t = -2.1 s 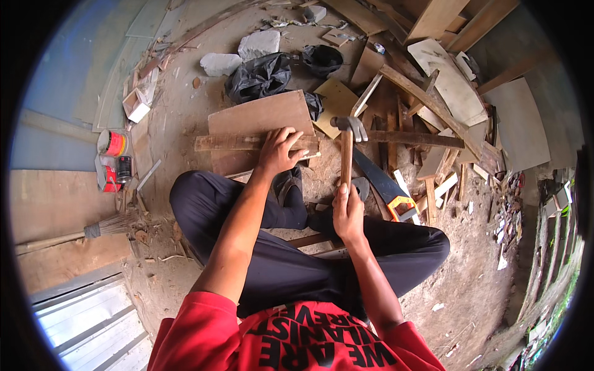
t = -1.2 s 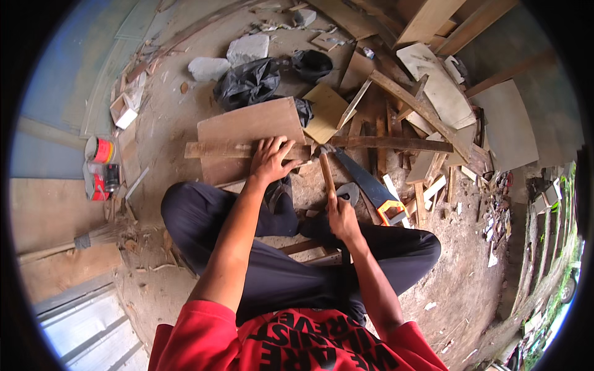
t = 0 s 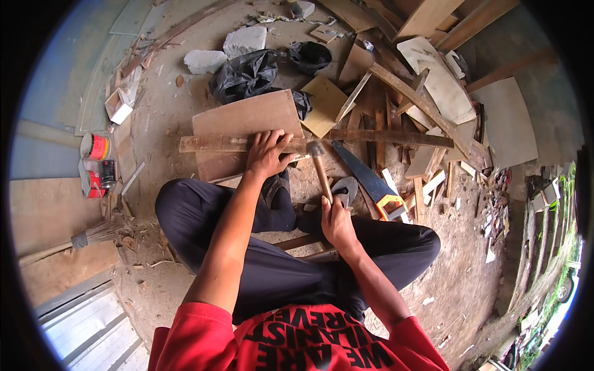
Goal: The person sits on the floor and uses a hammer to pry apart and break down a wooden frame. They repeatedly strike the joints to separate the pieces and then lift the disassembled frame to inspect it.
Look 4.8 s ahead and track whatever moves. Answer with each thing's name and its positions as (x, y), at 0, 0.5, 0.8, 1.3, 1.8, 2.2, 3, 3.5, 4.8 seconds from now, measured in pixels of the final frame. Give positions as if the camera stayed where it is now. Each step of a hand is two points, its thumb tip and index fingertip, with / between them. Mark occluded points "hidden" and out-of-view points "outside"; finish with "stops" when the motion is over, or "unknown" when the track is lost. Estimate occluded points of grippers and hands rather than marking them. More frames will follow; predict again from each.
claw hammer with wooden handle: (320, 169) (326, 162) (353, 167) (370, 174) (378, 175) (395, 179) (385, 171) (441, 149) (390, 183)
short wooden plank: (241, 145) (244, 144) (246, 141) (357, 121) (347, 135) (342, 149) (352, 158) (350, 156) (356, 170)
left hand: (294, 155)/(291, 134) (296, 155)/(290, 135) (300, 148)/(288, 128) (368, 139)/(363, 115) (369, 135)/(361, 126) (354, 154)/(346, 149) (354, 161)/(355, 154) (351, 158)/(351, 152) (359, 170)/(363, 163)
right hand: (326, 197)/(331, 205) (333, 191)/(335, 201) (351, 190)/(342, 205) (361, 193)/(353, 204) (369, 196)/(358, 205) (387, 224)/(384, 222) (396, 212)/(400, 214) (434, 201)/(419, 208) (403, 224)/(396, 233)

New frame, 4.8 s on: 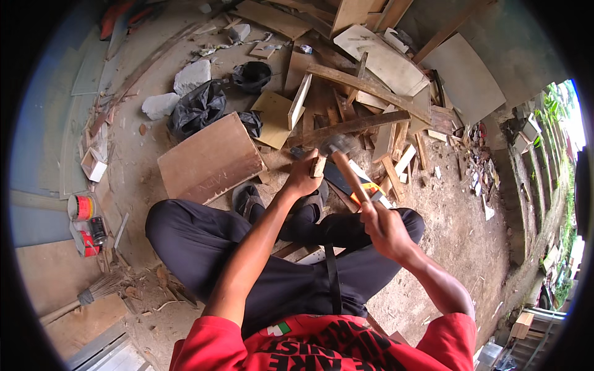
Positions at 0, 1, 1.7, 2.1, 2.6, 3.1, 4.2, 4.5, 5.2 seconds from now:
claw hammer with wooden handle: (346, 171) (371, 180) (359, 203) (357, 200) (352, 155) (331, 172) (307, 177) (312, 175) (320, 170)
short wooden plank: (317, 169) (321, 175) (333, 181) (334, 186) (298, 171) (299, 188) (293, 178) (292, 176) (300, 173)
left hand: (321, 169)/(323, 161) (325, 173)/(326, 167) (341, 175)/(338, 173) (341, 175)/(339, 170) (296, 154)/(306, 151) (271, 137)/(286, 163) (263, 120)/(271, 117) (266, 120)/(269, 118) (294, 127)/(291, 118)
right hand: (369, 206)/(368, 217) (379, 224)/(373, 234) (379, 233)/(379, 239) (374, 227)/(373, 236) (332, 185)/(338, 197) (321, 191)/(326, 207) (302, 210)/(310, 199) (302, 210)/(310, 202) (304, 206)/(313, 201)

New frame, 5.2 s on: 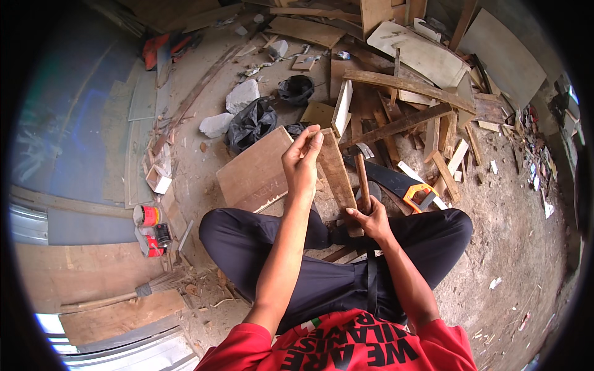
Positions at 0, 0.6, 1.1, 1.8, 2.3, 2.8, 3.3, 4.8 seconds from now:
claw hammer with wooden handle: (362, 173) (373, 172) (379, 172) (397, 172) (403, 160) (383, 175) (393, 171) (389, 178)
short wooden plank: (338, 178) (352, 185) (353, 178) (331, 193) (328, 198) (305, 188) (305, 184) (293, 193)
left hand: (319, 136)/(318, 128) (340, 162)/(348, 152) (356, 172)/(346, 145) (326, 202)/(323, 165) (287, 185)/(299, 156) (234, 174)/(241, 153) (233, 178)/(246, 161) (231, 182)/(251, 179)
right hand: (348, 210)/(358, 205) (353, 206)/(365, 202) (360, 203)/(370, 199) (333, 205)/(352, 200) (361, 186)/(374, 190) (371, 197)/(375, 197) (378, 185)/(375, 187) (377, 197)/(380, 198)

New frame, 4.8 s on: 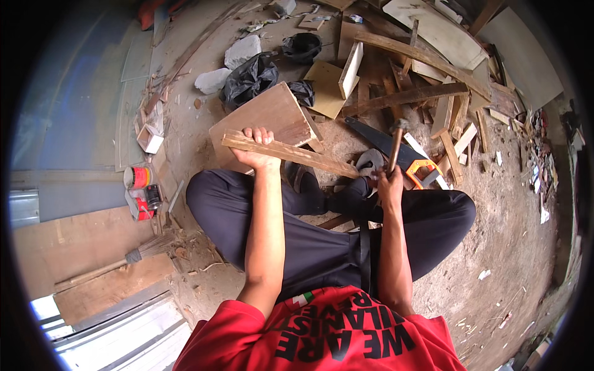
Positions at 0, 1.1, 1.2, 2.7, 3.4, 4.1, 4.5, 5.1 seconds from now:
claw hammer with wooden handle: (395, 148) hidden hidden (368, 150) stops
short wooden plank: (291, 154) (329, 160) (328, 158) (338, 148) (285, 165) (223, 143) (175, 200) (194, 205)
wooden frame with white panels: (422, 56) (422, 56) (422, 56) (427, 44) (489, 14) outside (249, 40) (244, 94)
left hand: (225, 140)/(247, 137) (316, 134)/(319, 140) (313, 134)/(315, 141) (328, 135)/(323, 123) (245, 145)/(244, 133) (196, 86)/(202, 76) (148, 155)/(164, 151) (176, 162)/(187, 163)
right hand: (380, 167)/(383, 169) (347, 160)/(354, 147) (356, 150)/(364, 139) (450, 111)/(453, 112) (493, 97)/(497, 94) (438, 61)/(442, 71) (332, 108)/(334, 96) (309, 143)/(311, 136)

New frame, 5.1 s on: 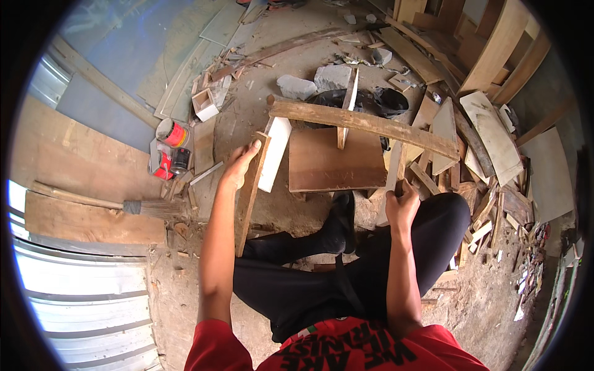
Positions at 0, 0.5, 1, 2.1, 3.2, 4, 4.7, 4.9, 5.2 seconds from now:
short wooden plank: (251, 192) (251, 189) (253, 192) (266, 223) (328, 138) (346, 139) (335, 147) stops
wooden frame with white panels: (367, 123) (375, 124) (373, 125) (334, 111) (340, 116) (332, 109) (329, 116) stops
left hand: (258, 142)/(262, 149) (258, 140)/(263, 145) (256, 142)/(260, 152) (269, 200)/(271, 179) (369, 92)/(357, 97) (362, 128)/(357, 111) (274, 193)/(273, 189) (280, 192)/(276, 188) (289, 200)/(277, 193)
right hand: (393, 191)/(395, 186) (385, 191)/(397, 177) (387, 190)/(398, 172) (399, 132)/(394, 111) (398, 130)/(403, 115) (386, 125)/(392, 117) (391, 102)/(393, 103) (393, 104)/(395, 104) (395, 100)/(395, 108)

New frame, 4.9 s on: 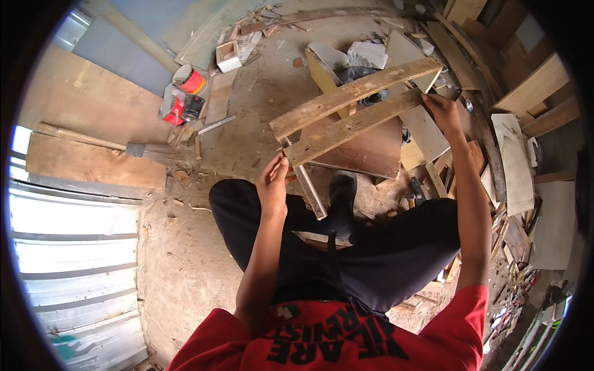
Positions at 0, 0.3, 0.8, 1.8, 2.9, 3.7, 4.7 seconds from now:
left hand: (285, 159)/(282, 153) (293, 169)/(282, 159) (290, 171)/(285, 162) (297, 166)/(280, 150) (293, 163)/(279, 146) (294, 168)/(281, 149) (297, 179)/(283, 159)

